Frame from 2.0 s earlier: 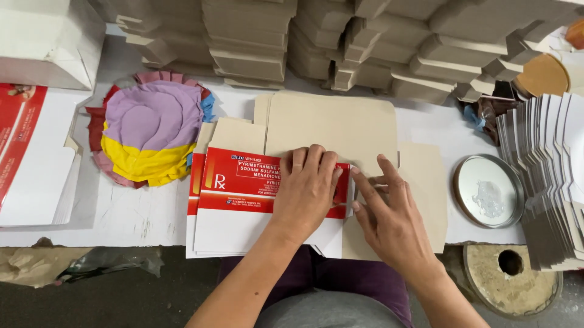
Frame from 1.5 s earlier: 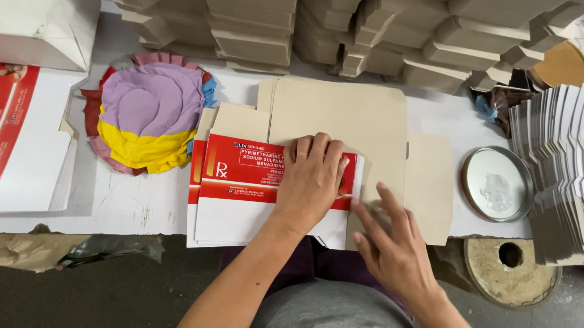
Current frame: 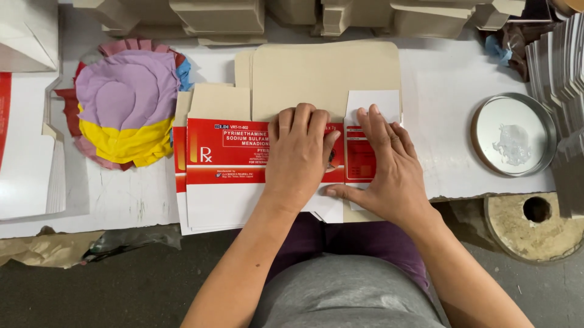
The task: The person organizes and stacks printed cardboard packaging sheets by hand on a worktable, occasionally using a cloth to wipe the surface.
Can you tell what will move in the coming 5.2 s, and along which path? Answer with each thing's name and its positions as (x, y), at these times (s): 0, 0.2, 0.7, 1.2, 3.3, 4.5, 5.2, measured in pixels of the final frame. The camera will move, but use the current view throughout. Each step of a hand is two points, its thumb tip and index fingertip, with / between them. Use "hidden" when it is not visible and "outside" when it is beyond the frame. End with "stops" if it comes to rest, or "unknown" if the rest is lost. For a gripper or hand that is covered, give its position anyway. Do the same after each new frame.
left hand: (338, 134)/(325, 121) (338, 133)/(324, 122) (337, 134)/(331, 114) (355, 172)/(342, 129) (346, 179)/(331, 123) (247, 137)/(240, 120) (339, 138)/(331, 119)
right hand: (326, 202)/(371, 110) (326, 200)/(369, 111) (342, 169)/(371, 109) (362, 153)/(370, 110) unknown

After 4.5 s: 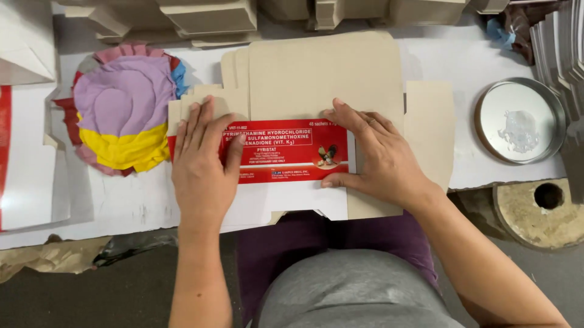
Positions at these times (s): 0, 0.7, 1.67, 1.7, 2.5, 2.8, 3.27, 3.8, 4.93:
left hand: (238, 133)/(230, 115) (335, 131)/(327, 111) (347, 123)/(338, 105) (346, 123)/(336, 106) (344, 123)/(334, 108) (343, 124)/(334, 110) (341, 122)/(333, 110) (335, 126)/(329, 111) (351, 142)/(344, 102)
right hand: (323, 189)/(337, 100) (435, 155)/(492, 110) (393, 145)/(383, 121) (388, 143)/(377, 120) (381, 183)/(357, 166) (382, 188)/(358, 170) (395, 196)/(379, 180) (384, 163)/(414, 100) (361, 147)/(373, 94)

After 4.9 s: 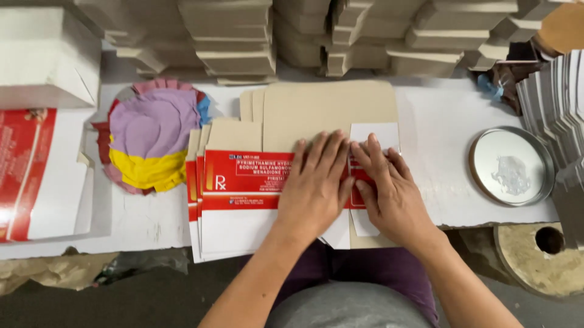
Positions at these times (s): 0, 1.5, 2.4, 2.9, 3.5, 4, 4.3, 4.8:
left hand: (350, 178)/(344, 142) (355, 217)/(340, 152) (209, 150)/(201, 127) (265, 161)/(253, 141) (337, 159)/(329, 146) (344, 157)/(334, 141) stops
right hand: (359, 183)/(369, 137) outside (340, 200)/(366, 143) (339, 205)/(367, 144) (494, 195)/(543, 168) (508, 192)/(531, 173) (409, 187)/(404, 160) (372, 167)/(357, 146)

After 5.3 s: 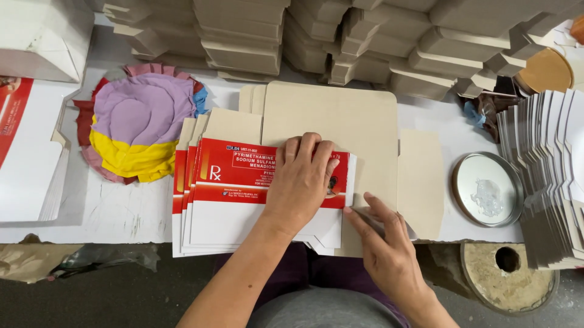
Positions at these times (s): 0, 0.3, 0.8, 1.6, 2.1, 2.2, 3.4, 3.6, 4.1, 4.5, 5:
red and white printed carton sheet: (308, 169) (307, 169) (299, 173) (298, 169) (296, 169) (296, 170) (295, 169) (296, 169) (298, 171) stops
left hand: (336, 161)/(329, 147) (335, 160)/(328, 148) (327, 163)/(324, 151) (338, 165)/(324, 150) (335, 160)/(322, 151) (334, 160)/(321, 151) (332, 158)/(317, 151) (332, 158)/(317, 151) (332, 158)/(320, 148) (362, 239)/(350, 188) (279, 175)/(259, 133)
right hand: (369, 229)/(349, 208) (368, 229)/(353, 212) (417, 209)/(452, 161) (323, 224)/(356, 151) (321, 224)/(353, 152) (321, 225)/(354, 153) (319, 223)/(354, 152) (320, 222)/(354, 152) (343, 194)/(362, 149) (366, 183)/(370, 146) (322, 222)/(368, 147)

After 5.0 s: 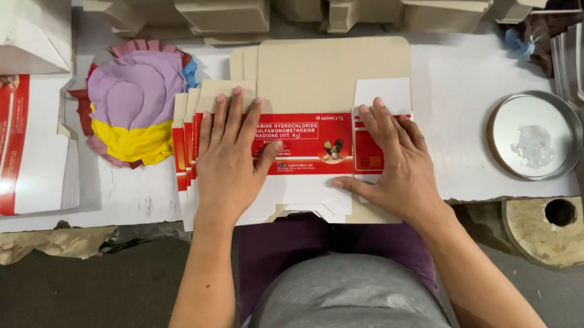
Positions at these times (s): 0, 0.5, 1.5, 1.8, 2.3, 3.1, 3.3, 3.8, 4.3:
red and white printed carton sheet: hidden hidden hidden outside (301, 141) (309, 133) (310, 133) (314, 132) (309, 146)
left hand: (281, 144)/(256, 100) (299, 142)/(303, 109) (356, 169)/(345, 115) (355, 175)/(336, 108) (240, 131)/(227, 90) (261, 133)/(246, 105) (259, 130)/(243, 101) (265, 122)/(256, 93) (345, 136)/(330, 119)
right hand: (333, 190)/(378, 102) (351, 167)/(377, 105) outside outside (344, 157)/(351, 101) (328, 180)/(358, 99) (329, 178)/(362, 98) (328, 189)/(360, 100) (476, 160)/(537, 126)

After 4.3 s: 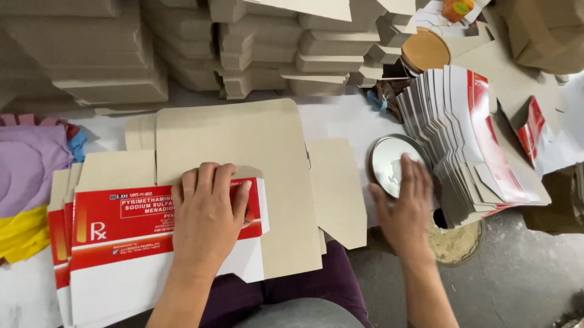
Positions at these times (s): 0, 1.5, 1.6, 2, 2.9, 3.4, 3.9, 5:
red and white printed carton sheet: (212, 202) (209, 191) (210, 191) (210, 192) (212, 192) (215, 192) (200, 197) (202, 190)
left hand: (248, 186)/(231, 171) (243, 177)/(229, 168) (242, 178)/(228, 168) (242, 178)/(228, 169) (239, 177)/(228, 171) (238, 176)/(225, 168) (237, 176)/(224, 166) (236, 170)/(223, 163)
right hand: (368, 190)/(402, 158) (278, 202)/(258, 184) (281, 211)/(260, 194) (287, 241)/(266, 223) (284, 248)/(280, 209) (362, 198)/(392, 157) (261, 208)/(267, 160) (241, 245)/(265, 159)

